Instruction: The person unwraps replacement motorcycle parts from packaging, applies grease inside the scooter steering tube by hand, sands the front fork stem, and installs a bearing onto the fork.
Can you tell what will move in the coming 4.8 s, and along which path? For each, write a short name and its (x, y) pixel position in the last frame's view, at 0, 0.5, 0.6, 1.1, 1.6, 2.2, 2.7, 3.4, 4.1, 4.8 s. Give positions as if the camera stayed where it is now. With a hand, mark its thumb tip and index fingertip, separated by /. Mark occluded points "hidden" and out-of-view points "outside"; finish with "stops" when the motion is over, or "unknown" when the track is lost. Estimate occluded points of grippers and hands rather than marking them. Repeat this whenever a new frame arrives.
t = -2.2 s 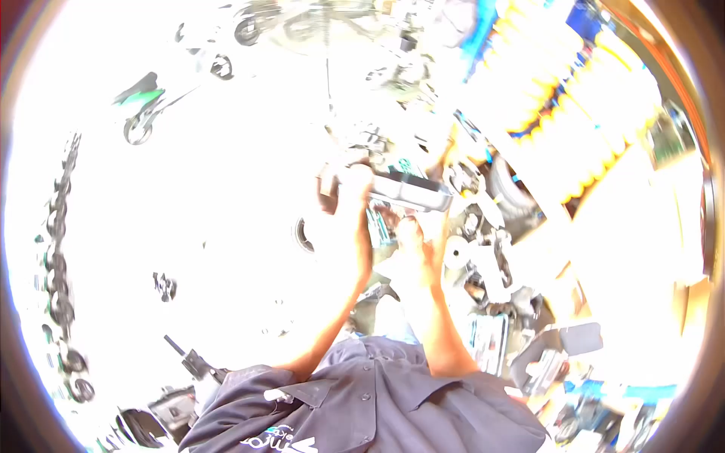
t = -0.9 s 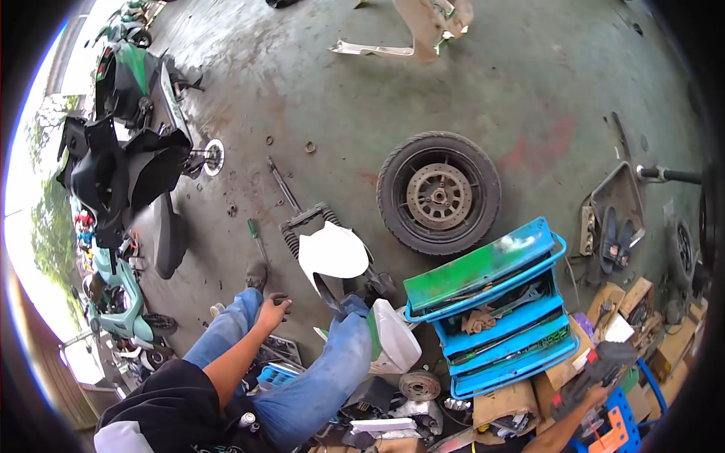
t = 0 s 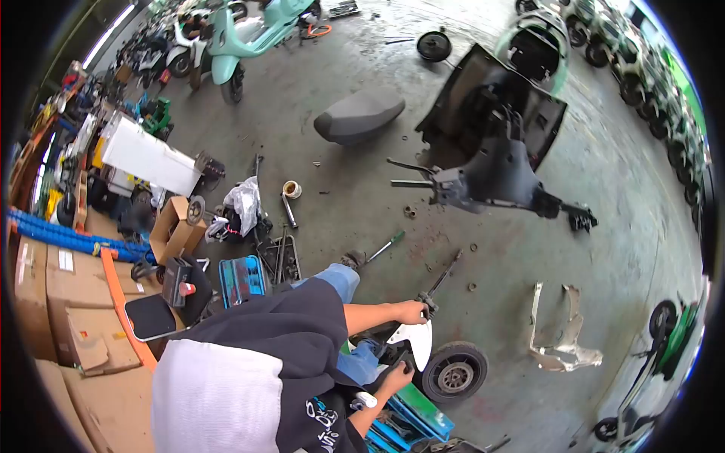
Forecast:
folded white paper: hidden hidden hidden hidden hidden hidden (219, 220) (153, 116) (163, 91) (160, 106)
left hand: (424, 324)/(426, 316) (250, 197)/(250, 205) (233, 217)/(234, 219) (225, 147)/(240, 150) (205, 120)/(204, 131) (226, 159)/(231, 167) (252, 84)/(260, 82) (157, 111)/(165, 123) (166, 86)/(169, 90) (165, 97)/(168, 108)
right hand: (403, 362)/(407, 363) (371, 226)/(376, 225) (341, 202)/(344, 194) (207, 113)/(212, 110) (195, 106)/(199, 118) (186, 164)/(185, 169) (216, 216)/(215, 222) (144, 117)/(145, 129) (157, 85)/(158, 95) (158, 100)/(160, 108)

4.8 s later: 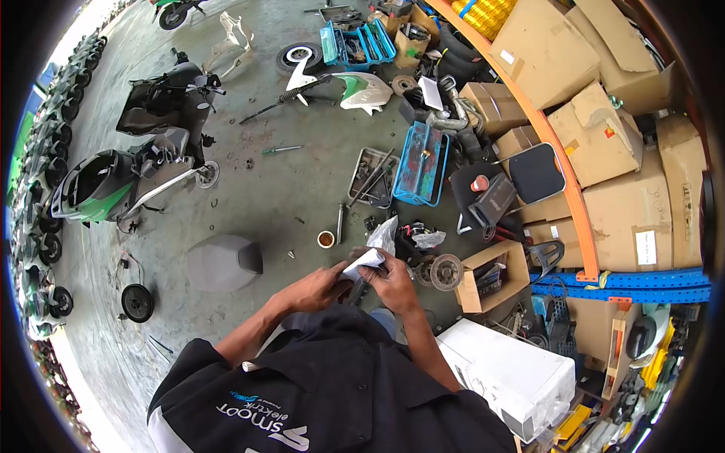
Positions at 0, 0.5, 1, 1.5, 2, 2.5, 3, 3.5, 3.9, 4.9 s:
folded white paper: (362, 265) (357, 292) (383, 266) (372, 437) (314, 408) (358, 346) (391, 292) stops
left hand: (351, 287)/(354, 264) (353, 296)/(354, 285) (329, 287)/(336, 281) (246, 360)/(308, 320) (279, 325)/(341, 295) (396, 240)/(406, 217) (438, 245)/(431, 238) (409, 241)/(404, 229) (408, 238)/(408, 229) (419, 245)/(423, 231)
right hand: (358, 269)/(358, 250) (363, 293)/(357, 272) (364, 261)/(372, 240) (359, 405)/(334, 392) (310, 365)/(267, 338) (345, 363)/(341, 357) (493, 291)/(467, 280) (423, 245)/(418, 224) (421, 249)/(421, 230) (430, 236)/(435, 231)

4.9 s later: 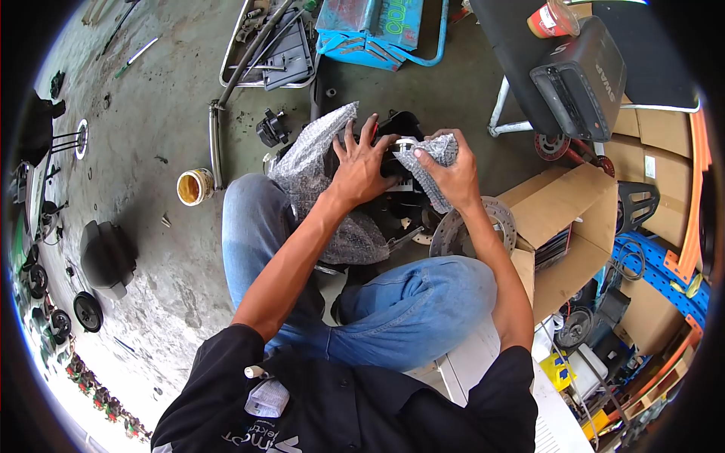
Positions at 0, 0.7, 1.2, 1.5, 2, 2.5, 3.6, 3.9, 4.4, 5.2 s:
small bubble wrap sleeve: (431, 164) (485, 150) (327, 124) (333, 116) (330, 126) (318, 133) stops
oval speedometer unit with plastic cover: (403, 164) (403, 164) (403, 164) (391, 162) (401, 166) (419, 155) (556, 214) (562, 211) (523, 167) (464, 110)
clear bag of steering bearings: hidden hidden hidden hidden hidden hidden hidden (397, 171) (291, 191) (313, 197)
left hand: (389, 178)/(397, 136) (416, 162)/(421, 126) (330, 137)/(316, 121) (332, 109)/(310, 97) (324, 103)/(299, 94) (380, 159)/(378, 122) (406, 189)/(398, 183) (403, 182)/(388, 160) (273, 195)/(299, 163) (308, 198)/(325, 178)
right hand: (418, 154)/(435, 138) (538, 102)/(516, 95) (409, 141)/(426, 113) (417, 184)/(421, 138) (415, 174)/(425, 147) (441, 173)/(455, 140) (599, 284)/(612, 239) (603, 276)/(612, 235) (609, 232)/(607, 201) (543, 144)/(518, 120)

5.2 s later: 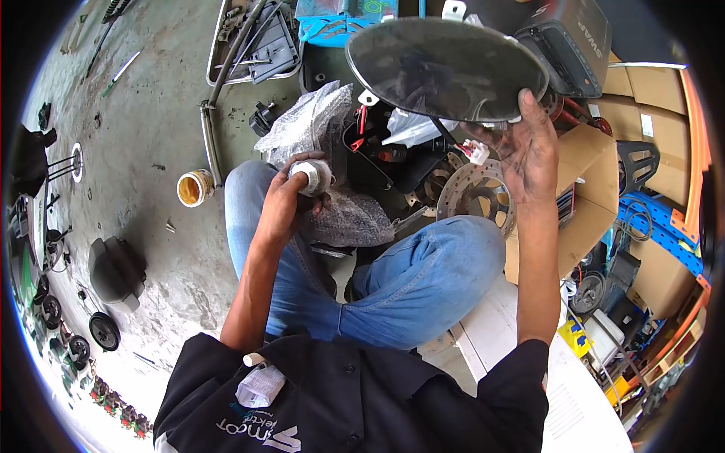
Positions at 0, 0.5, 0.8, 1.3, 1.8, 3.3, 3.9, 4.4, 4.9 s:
oval speedometer unit with plastic cover: (446, 70) (436, 131) (392, 153) stops
clear bag of steering bearings: (310, 177) (304, 172) (313, 172) (343, 199) (332, 252) (319, 243) (316, 236) (317, 249) (338, 274)
left hand: (306, 178)/(320, 157) (293, 176)/(309, 152) (302, 177)/(316, 152) (355, 211)/(356, 180) (337, 272)/(342, 231) (345, 248)/(326, 222) (341, 244)/(320, 219) (340, 256)/(323, 227) (363, 281)/(341, 243)
right hand: (531, 95)/(503, 76) (481, 137)/(485, 130) (429, 162)/(448, 146) (357, 251)/(357, 190) (340, 268)/(340, 249) (327, 261)/(338, 242) (349, 266)/(358, 256) (321, 272)/(323, 258) (340, 288)/(358, 280)

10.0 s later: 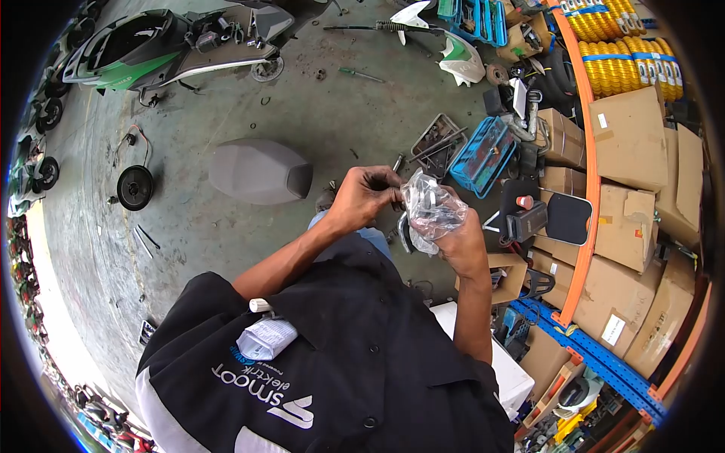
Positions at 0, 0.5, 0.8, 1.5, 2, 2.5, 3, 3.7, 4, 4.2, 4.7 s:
clear bag of steering bearings: (432, 206) (423, 206) (416, 203) (414, 193) (414, 189) (411, 181) (409, 183) (417, 204) (403, 196) (397, 178) (416, 103)
left hand: (406, 193)/(406, 191) (397, 179)/(396, 177) (391, 183)/(405, 165) (400, 174)/(414, 176) (400, 178)/(411, 178) (396, 168)/(412, 173) (401, 180)/(414, 173) (411, 199)/(413, 188) (391, 182)/(404, 183) (385, 158)/(401, 166) (414, 106)/(404, 101)
right hand: (418, 224)/(420, 197) (426, 227)/(421, 199) (428, 225)/(420, 209) (412, 216)/(417, 198) (417, 211)/(421, 196) (424, 197)/(422, 186) (419, 201)/(425, 192) (428, 216)/(427, 208) (404, 219)/(412, 196) (398, 197)/(412, 177) (438, 93)/(422, 97)

